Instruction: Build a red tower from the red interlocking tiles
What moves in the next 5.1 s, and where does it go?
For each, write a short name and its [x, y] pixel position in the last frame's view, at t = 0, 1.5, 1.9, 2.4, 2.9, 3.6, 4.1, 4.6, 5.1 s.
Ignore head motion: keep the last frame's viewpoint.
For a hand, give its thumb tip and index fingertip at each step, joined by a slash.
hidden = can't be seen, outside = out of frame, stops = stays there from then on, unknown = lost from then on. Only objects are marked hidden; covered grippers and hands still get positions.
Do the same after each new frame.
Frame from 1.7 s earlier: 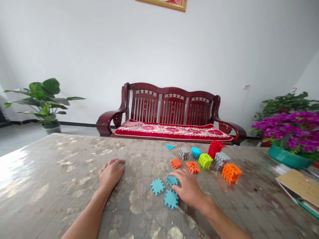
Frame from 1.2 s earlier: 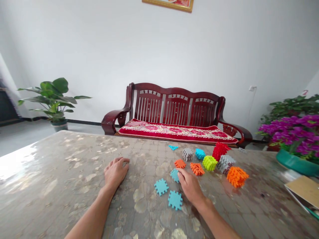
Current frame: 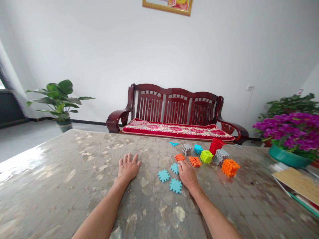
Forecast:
bright blue interlocking tile: [174, 143] [174, 143] [174, 143] [174, 143] [169, 142] [164, 150] [164, 150] [192, 138] [198, 143]
right hand: [180, 164]/[178, 165] [180, 164]/[178, 168] [180, 164]/[178, 168] [174, 148]/[169, 145] [173, 145]/[170, 144] [168, 151]/[167, 149] [170, 154]/[167, 152] [197, 143]/[196, 137] [202, 147]/[203, 142]

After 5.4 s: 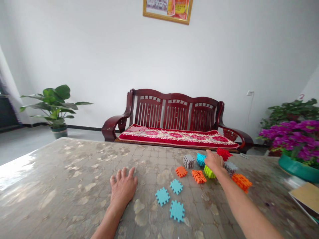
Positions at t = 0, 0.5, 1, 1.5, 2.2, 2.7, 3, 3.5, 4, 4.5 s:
teal interlocking tile: [176, 187] [176, 187] [176, 184] [164, 192] [163, 192] [165, 190] stops
teal interlocking tile: [177, 211] [177, 211] [177, 211] [177, 211] [177, 211] [177, 211] [176, 207] [178, 192] [178, 191] [171, 183]
right hand: [209, 158]/[207, 153] [186, 176]/[181, 171] [179, 189]/[178, 176] [166, 197]/[167, 180] [162, 201]/[167, 176] [172, 198]/[175, 176] [182, 219]/[173, 187] [186, 197]/[178, 174] [180, 196]/[176, 176] [175, 189]/[171, 168]

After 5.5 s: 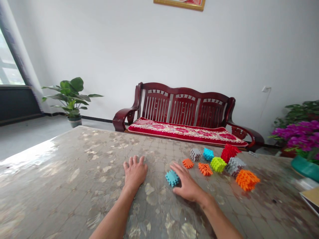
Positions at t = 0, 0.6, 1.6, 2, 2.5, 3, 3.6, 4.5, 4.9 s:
teal interlocking tile: [172, 177] [172, 177] [173, 177] [171, 177] [173, 175] [190, 180] [221, 177] [223, 178] [224, 178]
teal interlocking tile: [172, 181] [173, 181] [174, 181] [171, 179] [174, 177] [192, 183] [223, 179] hidden hidden
right hand: [177, 190]/[170, 167] [174, 189]/[167, 170] [174, 178]/[176, 166] [170, 182]/[170, 169] [174, 180]/[172, 169] [193, 186]/[190, 172] [222, 180]/[225, 170] [210, 176]/[206, 167] [184, 165]/[183, 159]

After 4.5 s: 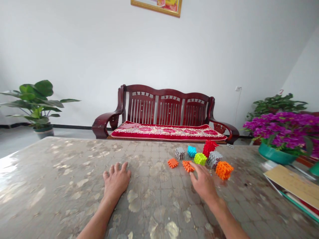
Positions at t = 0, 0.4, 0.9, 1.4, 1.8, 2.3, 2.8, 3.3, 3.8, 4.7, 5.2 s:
stack of solid orange tiles: [173, 163] [170, 166] [167, 169] [190, 179] [193, 178] [195, 179] stops
left hand: [127, 171]/[126, 164] [127, 171]/[126, 164] [127, 171]/[126, 164] [127, 171]/[126, 164] [127, 170]/[126, 163] [127, 171]/[126, 163] [130, 172]/[129, 164] [129, 189]/[128, 176] stops
right hand: [193, 173]/[189, 164] [169, 166]/[168, 160] [170, 171]/[167, 170] [190, 182]/[188, 172] [193, 180]/[196, 170] [178, 186]/[175, 176] [172, 187]/[170, 180] stops

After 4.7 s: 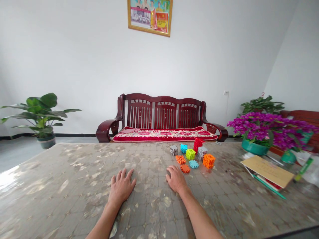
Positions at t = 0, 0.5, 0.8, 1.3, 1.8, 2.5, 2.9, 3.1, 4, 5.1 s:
stack of solid orange tiles: [185, 169] [185, 169] [185, 169] [185, 169] [178, 170] [167, 171] [157, 162] [157, 159] [153, 158] [149, 157]
stack of orange frame tiles: [180, 160] [180, 160] [180, 160] [180, 160] [176, 160] [154, 170] [146, 163] [142, 161] [139, 163] [145, 163]
left hand: [133, 179]/[132, 170] [133, 179]/[132, 171] [132, 179]/[132, 171] [132, 180]/[131, 172] [145, 178]/[144, 166] [152, 173]/[156, 166] [148, 164]/[148, 160] [144, 159]/[144, 157] [138, 161]/[134, 158] [140, 164]/[144, 162]
right hand: [168, 174]/[166, 170] [168, 175]/[166, 170] [168, 175]/[166, 170] [171, 171]/[167, 168] [177, 162]/[177, 156] [168, 180]/[166, 170] [156, 170]/[157, 162] [156, 166]/[159, 158] [160, 165]/[158, 158] [187, 156]/[192, 148]

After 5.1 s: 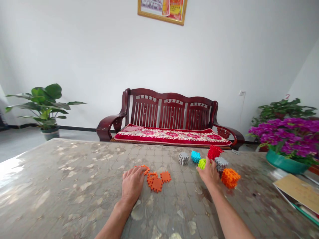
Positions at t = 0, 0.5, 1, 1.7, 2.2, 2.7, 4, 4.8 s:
teal interlocking tile: [209, 180] [209, 180] [209, 180] [209, 180] [209, 180] [209, 180] [203, 178] [156, 171]
stack of lime green tiles: [202, 164] [201, 165] [160, 177] [164, 174] [161, 174] [157, 174] [153, 189] [153, 189]
left hand: [141, 174]/[147, 171] [141, 174]/[146, 172] [158, 188]/[157, 164] [145, 172]/[144, 161] [139, 168]/[136, 160] [146, 169]/[146, 160] [135, 173]/[137, 169] [138, 171]/[143, 169]
right hand: [199, 166]/[206, 157] [201, 168]/[204, 159] [168, 185]/[159, 166] [168, 176]/[165, 168] [165, 170]/[163, 164] [163, 172]/[160, 163] [205, 180]/[206, 172] [156, 174]/[156, 163]

